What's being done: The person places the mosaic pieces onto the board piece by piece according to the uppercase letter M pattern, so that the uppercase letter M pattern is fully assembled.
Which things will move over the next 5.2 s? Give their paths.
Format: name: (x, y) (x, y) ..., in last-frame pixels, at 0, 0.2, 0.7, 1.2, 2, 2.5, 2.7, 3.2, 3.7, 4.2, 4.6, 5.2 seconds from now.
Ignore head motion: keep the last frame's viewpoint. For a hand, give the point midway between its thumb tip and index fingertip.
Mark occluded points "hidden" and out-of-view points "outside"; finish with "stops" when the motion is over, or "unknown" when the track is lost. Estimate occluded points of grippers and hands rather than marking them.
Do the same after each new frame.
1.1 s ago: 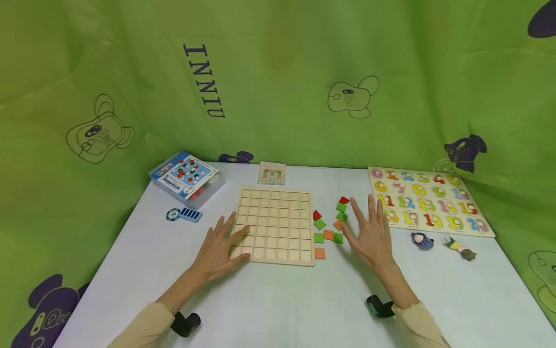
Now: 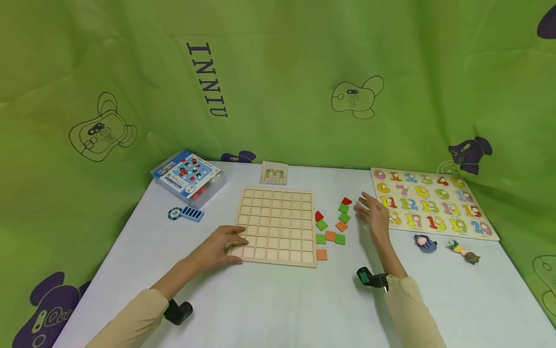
red quarter-circle mosaic tile: (347, 201) (347, 201) (337, 198) (334, 198) (330, 195) (330, 194) (331, 194) (336, 194) (337, 194) (332, 195) (324, 199) (302, 207)
right hand: (367, 194) (362, 194) (350, 189) (342, 189) (336, 191) (334, 192) (334, 192) (341, 192) (342, 192) (338, 192) (329, 197) (307, 205)

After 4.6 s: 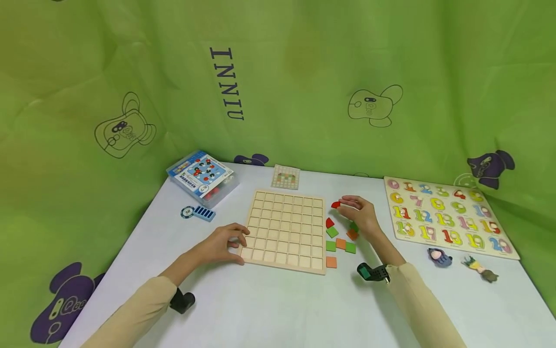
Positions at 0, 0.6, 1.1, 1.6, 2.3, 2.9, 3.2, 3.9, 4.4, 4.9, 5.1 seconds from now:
red quarter-circle mosaic tile: (336, 205) (314, 212) (300, 211) (284, 213) (273, 212) (269, 213) stops
right hand: (341, 203) (318, 211) (303, 211) (287, 212) (275, 212) (270, 212) (269, 212) (269, 213) (280, 211) (324, 209) (348, 210)

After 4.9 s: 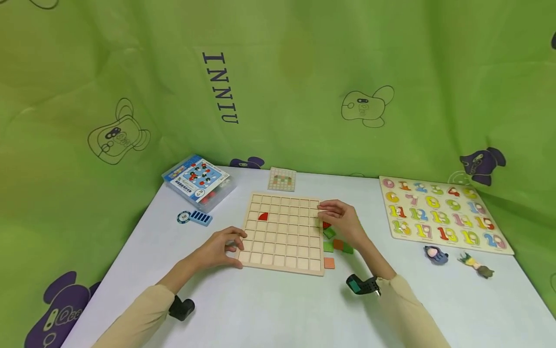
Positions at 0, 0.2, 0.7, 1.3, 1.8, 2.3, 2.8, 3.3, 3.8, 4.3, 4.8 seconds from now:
green square mosaic tile: (349, 216) (349, 216) (349, 216) (338, 216) (338, 216) (339, 214) (346, 209) (348, 212) (334, 213) (316, 212) (301, 218)
right hand: (320, 210) (344, 210) (362, 215) (345, 210) (341, 214) (343, 214) (352, 208) (354, 211) (339, 213) (322, 214) (305, 218)

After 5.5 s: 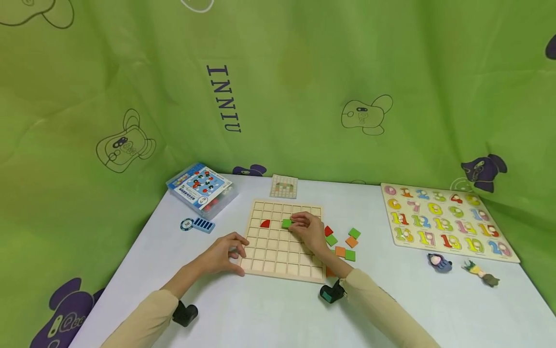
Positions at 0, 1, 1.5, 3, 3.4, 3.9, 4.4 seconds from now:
green square mosaic tile: (287, 223) (281, 224) (278, 224) stops
right hand: (290, 223) (282, 224) (281, 223) (288, 222) (313, 227) (335, 259) (336, 275)

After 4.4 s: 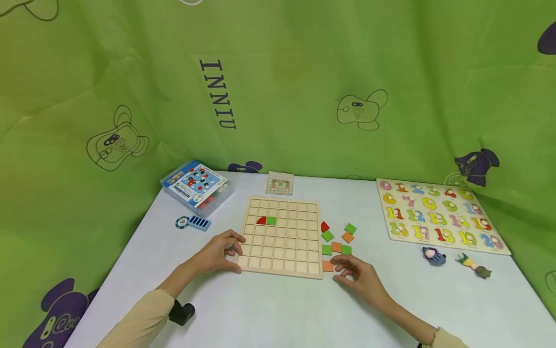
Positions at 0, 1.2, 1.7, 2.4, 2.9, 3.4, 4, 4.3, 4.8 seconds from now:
orange square mosaic tile: (328, 266) (330, 253) (323, 240) (311, 227) (301, 221) (293, 221) (286, 222) (284, 221) (281, 221)
right hand: (333, 271) (336, 255) (328, 241) (316, 227) (306, 221) (297, 221) (289, 221) stops

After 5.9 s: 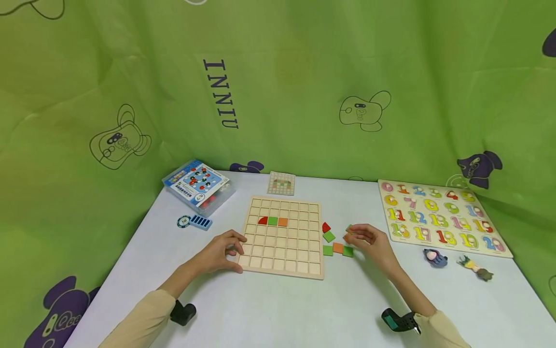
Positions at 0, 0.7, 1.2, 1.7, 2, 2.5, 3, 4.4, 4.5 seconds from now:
green square mosaic tile: (347, 251) (347, 251) (347, 253) (351, 247) (342, 242) (329, 231) (319, 226) (297, 223) (297, 223)
right hand: (350, 235) (354, 255) (353, 257) (356, 251) (348, 244) (335, 232) (324, 227) (301, 223) (301, 223)

